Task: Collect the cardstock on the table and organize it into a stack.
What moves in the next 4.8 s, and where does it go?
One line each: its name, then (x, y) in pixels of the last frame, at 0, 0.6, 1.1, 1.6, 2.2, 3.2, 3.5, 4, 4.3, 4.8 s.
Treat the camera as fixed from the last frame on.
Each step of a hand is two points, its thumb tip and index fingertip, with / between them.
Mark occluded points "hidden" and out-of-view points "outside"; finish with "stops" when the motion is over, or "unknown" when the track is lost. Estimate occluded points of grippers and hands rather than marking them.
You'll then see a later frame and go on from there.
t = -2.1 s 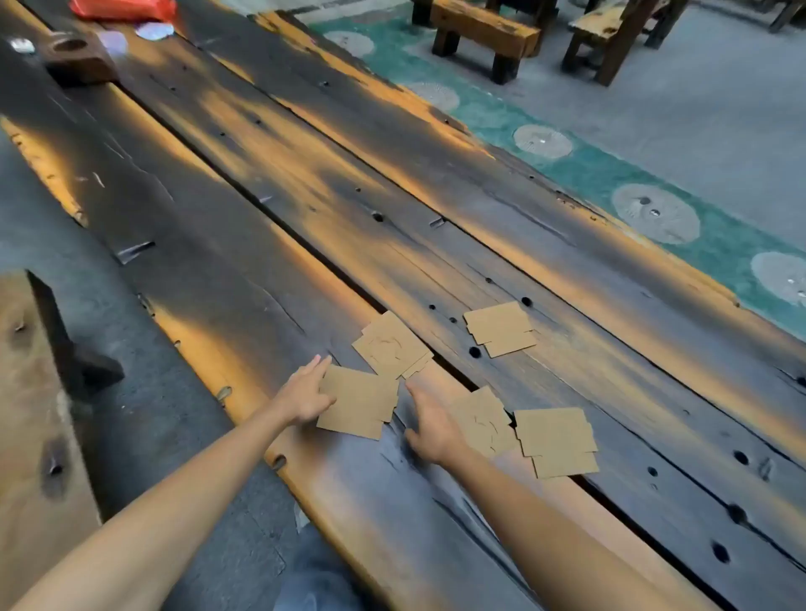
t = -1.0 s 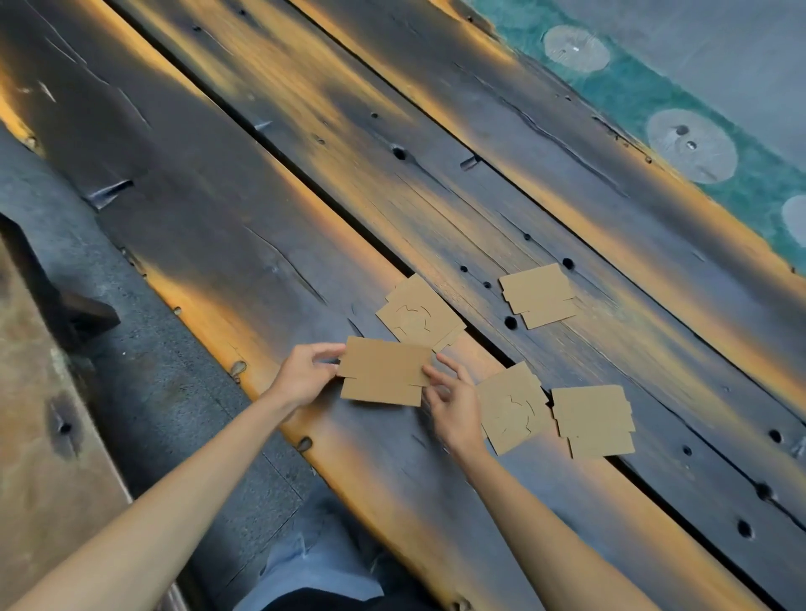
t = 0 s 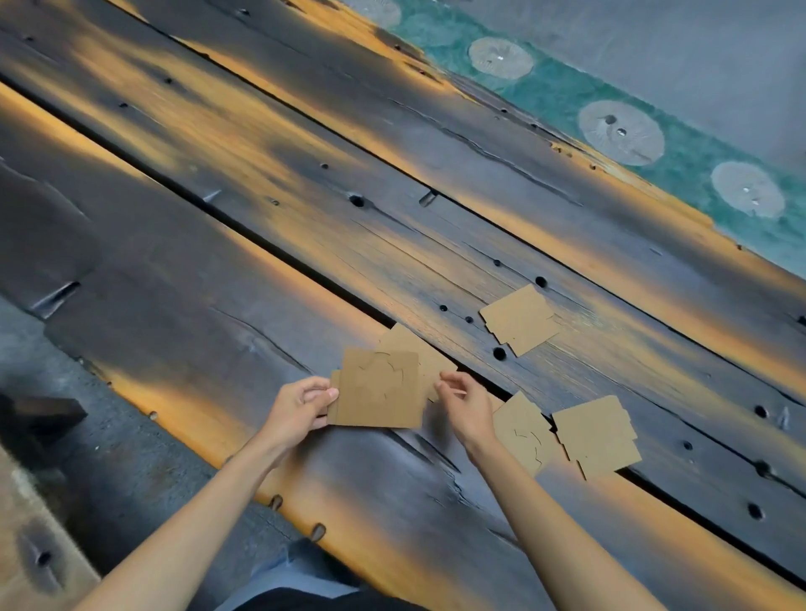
brown cardstock piece: (377, 388) (344, 366) (364, 358) hidden hidden hidden hidden (396, 396) hidden hidden
brown cardstock piece: (419, 357) (410, 363) (440, 335) (396, 372) (430, 396) (441, 401) (448, 408) (464, 382) (443, 393) (433, 410)
left hand: (332, 396)/(338, 395) (304, 371)/(309, 376) (323, 354)/(340, 346) (348, 374)/(370, 366) (400, 388)/(408, 380) (395, 398)/(400, 396) (394, 397)/(399, 396) (390, 392)/(395, 389) (396, 400)/(414, 385) (404, 419)/(407, 400)
right hand: (438, 382)/(440, 374) (427, 370)/(456, 350) (476, 355)/(470, 346) (436, 411)/(425, 391) (462, 447)/(453, 424) (444, 456)/(446, 410) (440, 445)/(435, 417) (501, 397)/(515, 398) (477, 410)/(499, 404) (503, 438)/(513, 435)

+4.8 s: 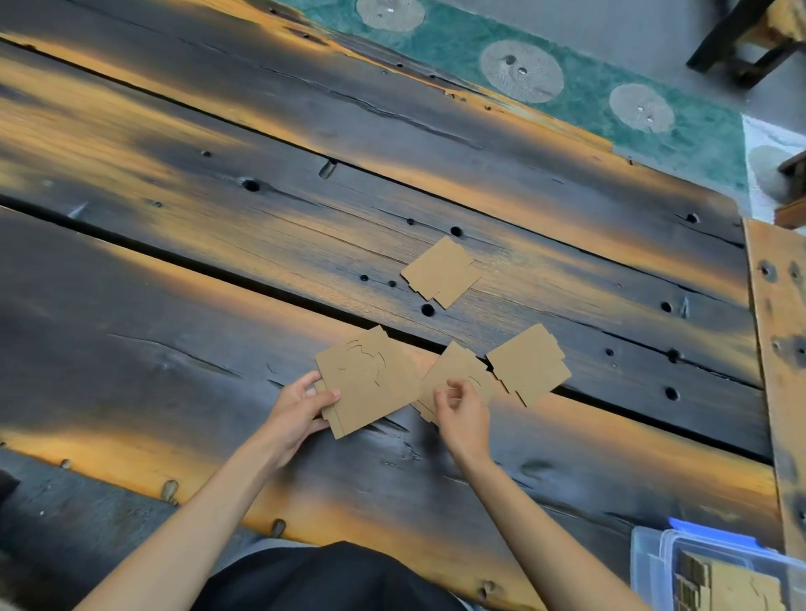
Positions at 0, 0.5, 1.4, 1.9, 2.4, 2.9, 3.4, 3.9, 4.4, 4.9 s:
brown cardstock piece: (366, 380) (373, 388) (350, 406) hidden hidden hidden hidden hidden hidden hidden
brown cardstock piece: (455, 379) (463, 385) (393, 383) (386, 386) (394, 373) (401, 346) (366, 305) (350, 311) (359, 325) hidden
brown cardstock piece: (441, 272) (441, 272) (441, 272) (441, 272) (441, 272) (441, 272) (436, 267) (441, 273) (414, 282) (373, 341)
left hand: (337, 396)/(339, 377) (345, 402)/(350, 383) (342, 386)/(354, 381) (354, 399)/(364, 382) (368, 385)/(375, 366) (371, 371)/(375, 350) (334, 341)/(336, 322) (326, 342)/(326, 323) (333, 346)/(339, 327) (325, 354)/(343, 332)
right hand: (438, 389)/(449, 384) (433, 401)/(498, 404) (427, 361)/(421, 343) (408, 358)/(398, 347) (406, 363)/(405, 340) (428, 313)/(425, 304) (424, 288)/(471, 256) (451, 273)/(474, 259) (452, 293)/(447, 289) (427, 344)/(405, 338)

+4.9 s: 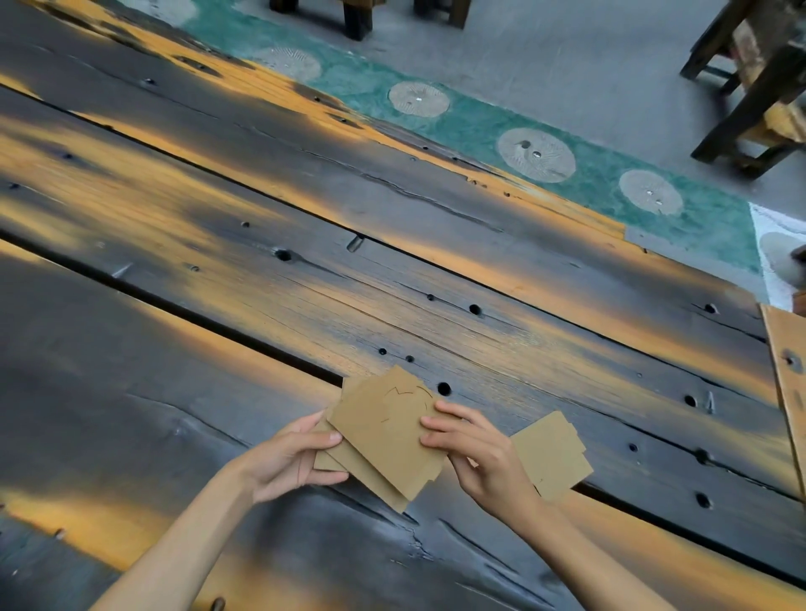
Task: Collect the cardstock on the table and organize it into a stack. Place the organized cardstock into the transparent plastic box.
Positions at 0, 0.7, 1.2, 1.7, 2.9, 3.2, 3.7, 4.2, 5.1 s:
brown cardstock piece: (390, 428) (375, 458) (396, 448) (411, 447) hidden hidden hidden hidden hidden
brown cardstock piece: (550, 455) (550, 455) (540, 452) (537, 460) (458, 470) (442, 469) (449, 479) (516, 538) outside
left hand: (342, 442)/(361, 415) (353, 440)/(370, 429) (377, 436)/(383, 429) (394, 436)/(395, 432) (399, 463)/(414, 455) (405, 475)/(412, 458) (420, 492)/(428, 466) (482, 545)/(476, 487) outside/(642, 594)
right hand: (446, 437)/(425, 431) (445, 456)/(416, 464) (543, 445)/(560, 426) (535, 473)/(587, 444) (495, 471)/(498, 477) (477, 479)/(486, 459) (480, 490)/(490, 452) (554, 560)/(568, 522) outside

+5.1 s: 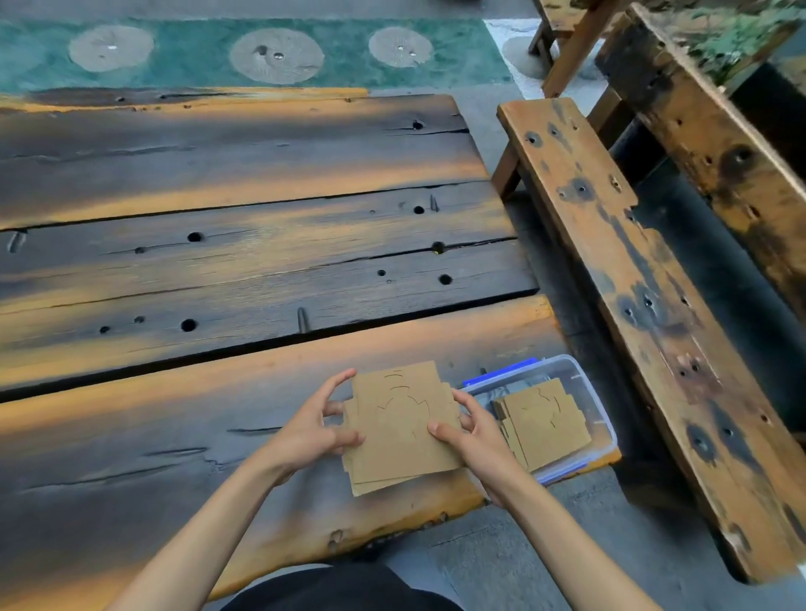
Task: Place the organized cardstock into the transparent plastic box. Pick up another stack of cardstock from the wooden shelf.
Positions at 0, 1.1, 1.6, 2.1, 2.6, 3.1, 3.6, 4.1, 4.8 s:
brown cardstock piece: (402, 426) (508, 451) (552, 417) (548, 423) (558, 423) (568, 428) (568, 428) (568, 428) hidden
left hand: (364, 438)/(357, 373) (463, 452)/(459, 410) (517, 429)/(505, 397) (512, 432)/(502, 407) (514, 408)/(500, 390) (536, 365)/(549, 362) (643, 485)/(649, 433) outside outside
right hand: (432, 429)/(441, 394) (535, 461)/(544, 432) (576, 416)/(578, 390) (572, 408)/(575, 400) (589, 403)/(591, 404) (613, 409)/(621, 382) (687, 509)/(721, 478) outside outside

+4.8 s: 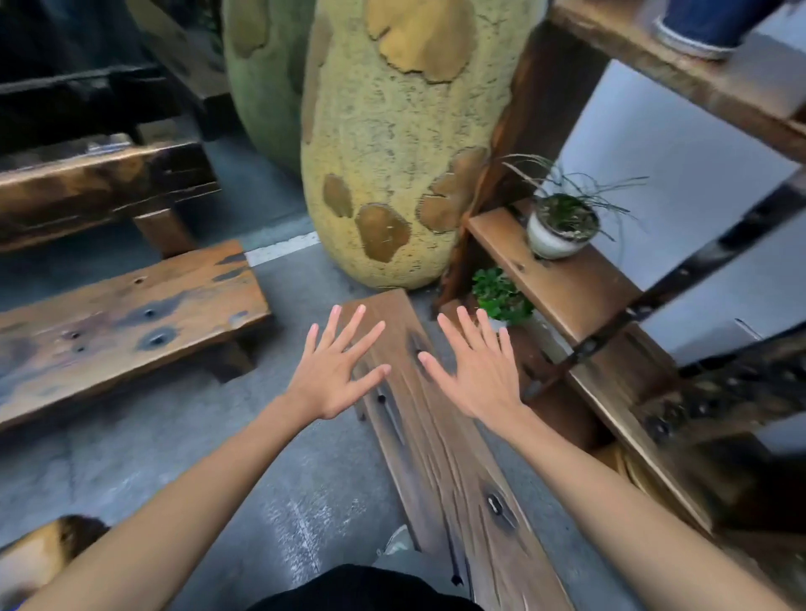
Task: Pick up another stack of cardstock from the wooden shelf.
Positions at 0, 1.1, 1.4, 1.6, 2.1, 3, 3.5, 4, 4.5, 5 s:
left hand: (385, 367)/(382, 322) (781, 257)/outside outside outside outside outside outside outside outside outside
right hand: (426, 353)/(445, 315) outside outside outside outside outside outside outside outside outside

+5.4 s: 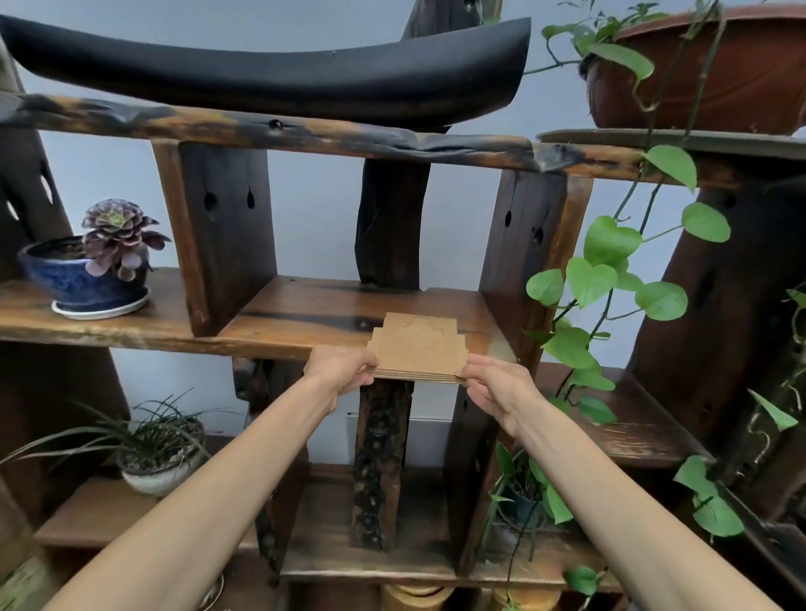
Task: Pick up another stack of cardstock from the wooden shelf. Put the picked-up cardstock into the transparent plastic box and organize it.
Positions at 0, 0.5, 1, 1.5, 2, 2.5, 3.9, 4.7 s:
stack of brown cardstock: (417, 348) (395, 378) (308, 458) outside outside hidden hidden hidden
left hand: (378, 362)/(366, 360) (355, 402)/(345, 393) (262, 506)/(258, 494) outside outside unknown
right hand: (456, 374)/(458, 359) (440, 404)/(444, 383) (359, 481)/(361, 452) outside outside unknown

